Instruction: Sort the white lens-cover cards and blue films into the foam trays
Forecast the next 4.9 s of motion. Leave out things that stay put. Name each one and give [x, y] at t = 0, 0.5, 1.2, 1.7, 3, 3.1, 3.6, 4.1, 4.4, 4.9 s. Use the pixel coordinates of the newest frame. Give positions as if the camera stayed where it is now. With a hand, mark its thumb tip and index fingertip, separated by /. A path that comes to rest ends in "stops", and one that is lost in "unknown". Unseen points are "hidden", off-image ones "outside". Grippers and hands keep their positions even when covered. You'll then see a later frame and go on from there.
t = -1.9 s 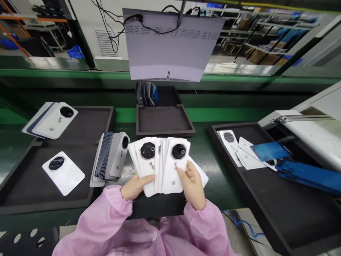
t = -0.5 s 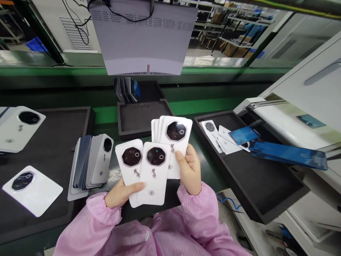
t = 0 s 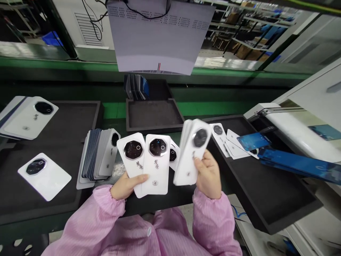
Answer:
thick stack of white phone back covers: [191, 152] [184, 152] [177, 141] [176, 142] [174, 142] [173, 142] [172, 142] [170, 143] [172, 142] [173, 142]
left hand: [148, 176]/[151, 166] [147, 176]/[150, 167] [151, 179]/[153, 170] [151, 179]/[153, 169] [151, 179]/[153, 168] [151, 179]/[153, 168] [152, 178]/[154, 168] [154, 179]/[157, 169] stops
right hand: [194, 156]/[194, 147] [186, 155]/[189, 149] [181, 148]/[181, 139] [179, 149]/[179, 140] [176, 149]/[175, 142] [176, 149]/[174, 142] [176, 148]/[174, 141] [175, 147]/[173, 142] [175, 148]/[173, 142] [177, 150]/[175, 142]

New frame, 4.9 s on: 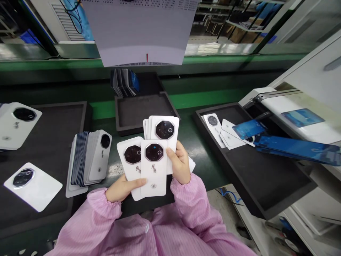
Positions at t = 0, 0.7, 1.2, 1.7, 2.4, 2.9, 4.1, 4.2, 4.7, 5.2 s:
small bunch of white phone back covers: [143, 168] [129, 166] [133, 168] [138, 166] [132, 167] [135, 169] [125, 162] [124, 162] [125, 162] [125, 166]
thick stack of white phone back covers: [164, 140] [159, 159] [167, 148] [154, 153] [168, 146] [172, 144] [162, 162] [161, 162] [162, 162] [167, 159]
white phone cover with blue film backing: hidden hidden hidden hidden [149, 173] [151, 176] [145, 160] [146, 160] [148, 163] [149, 167]
left hand: [147, 180]/[149, 170] [142, 175]/[144, 163] [141, 178]/[147, 161] [145, 175]/[145, 160] [143, 177]/[145, 170] [147, 179]/[149, 171] [139, 166]/[138, 152] [139, 166]/[139, 152] [140, 170]/[140, 156] [140, 175]/[142, 163]
right hand: [168, 149]/[165, 140] [163, 160]/[163, 150] [170, 150]/[174, 142] [155, 156]/[157, 142] [170, 149]/[173, 136] [174, 146]/[178, 135] [164, 163]/[166, 147] [165, 163]/[167, 147] [163, 163]/[166, 148] [167, 162]/[171, 146]

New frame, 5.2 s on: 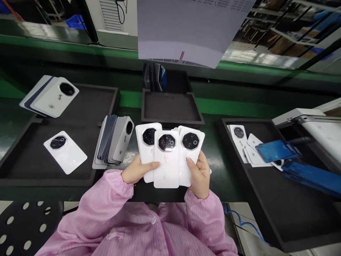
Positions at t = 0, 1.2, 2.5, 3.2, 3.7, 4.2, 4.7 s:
small bunch of white phone back covers: [147, 151] [150, 149] [138, 148] [139, 171] [147, 160] [147, 157] [148, 152]
thick stack of white phone back covers: [189, 155] [194, 151] [176, 161] [112, 144] [159, 130] [175, 153] [177, 150]
white phone cover with blue film backing: [166, 159] [165, 167] [162, 153] [86, 146] stops
left hand: [161, 163]/[162, 153] [160, 169]/[162, 156] [149, 159]/[152, 148] [137, 150]/[149, 151] [151, 167]/[158, 156] [158, 166]/[161, 154] [157, 160]/[158, 152]
right hand: [189, 158]/[194, 144] [196, 152]/[201, 141] [174, 162]/[175, 150] [111, 144]/[114, 135] [156, 135]/[161, 122] [177, 152]/[178, 144] [178, 152]/[179, 144]

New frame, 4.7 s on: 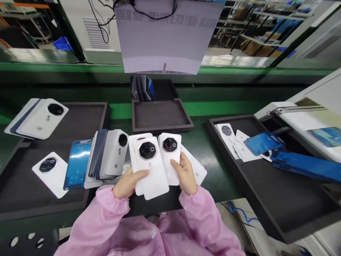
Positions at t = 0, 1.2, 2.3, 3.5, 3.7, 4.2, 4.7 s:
small bunch of white phone back covers: [143, 164] [144, 163] [137, 157] [141, 161] [141, 162] [138, 158] [127, 156]
thick stack of white phone back covers: [171, 158] [179, 157] [178, 167] [181, 163] [180, 163] [178, 170] [177, 188]
white phone back cover: [152, 168] [156, 177] [154, 164] [161, 172] [162, 173] [160, 170] [166, 195]
left hand: [151, 171]/[153, 162] [156, 178]/[157, 168] [153, 168]/[152, 157] [156, 178]/[155, 164] [156, 178]/[155, 163] [154, 172]/[151, 159] [129, 154]/[143, 152]
right hand: [172, 159]/[172, 151] [182, 159]/[183, 151] [181, 169]/[181, 160] [181, 165]/[183, 157] [180, 165]/[182, 156] [170, 175]/[175, 162] [172, 192]/[172, 177]

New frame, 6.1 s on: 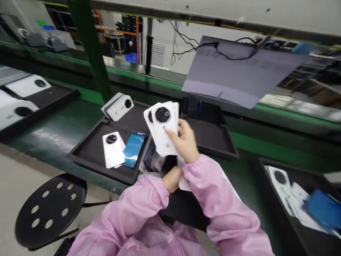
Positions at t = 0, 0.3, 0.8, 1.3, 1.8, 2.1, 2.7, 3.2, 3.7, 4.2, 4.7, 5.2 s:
small bunch of white phone back covers: [184, 179] [194, 166] [197, 165] [195, 170] [189, 160] [192, 162] [197, 168] [199, 174] [199, 168] [190, 159] [187, 156] [185, 155]
thick stack of white phone back covers: [164, 128] [237, 156] [217, 169] [217, 166] [231, 164] [222, 167] [223, 167] [233, 167] [230, 169] [223, 179] [219, 181] [213, 189]
left hand: [190, 161]/[194, 161] [199, 171]/[203, 170] [202, 173]/[200, 162] [197, 169]/[194, 163] [192, 162]/[186, 153] [197, 166]/[189, 155] [200, 172]/[196, 166] [202, 178]/[198, 173] [203, 173]/[200, 166] [202, 170]/[198, 163] [191, 155]/[192, 154] [187, 152]/[190, 152]
right hand: [167, 131]/[171, 122] [245, 159]/[247, 152] [221, 169]/[216, 160] [218, 167]/[217, 159] [232, 168]/[234, 163] [223, 168]/[223, 161] [225, 171]/[225, 162] [235, 171]/[236, 165] [233, 173]/[233, 165] [218, 183]/[224, 174] [217, 186]/[223, 176] [215, 195]/[219, 182]

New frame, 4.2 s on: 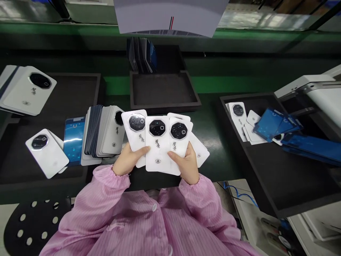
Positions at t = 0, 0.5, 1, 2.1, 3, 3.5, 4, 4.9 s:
small bunch of white phone back covers: [137, 137] [133, 136] [130, 135] [136, 138] [140, 143] stops
thick stack of white phone back covers: [176, 144] [173, 148] [168, 158] [176, 137] [172, 126] [172, 126] [172, 128] [170, 129]
left hand: [150, 146]/[150, 138] [134, 134]/[142, 130] [128, 133]/[138, 128] [148, 150]/[147, 137] [149, 151]/[152, 139] [149, 150]/[153, 141] [151, 151]/[153, 137] [151, 147]/[155, 138]
right hand: [170, 151]/[177, 137] [170, 155]/[177, 140] [169, 164]/[174, 148] [173, 145]/[184, 129] [169, 135]/[180, 121] [169, 135]/[179, 122] [170, 136]/[179, 122] [167, 138]/[177, 123]

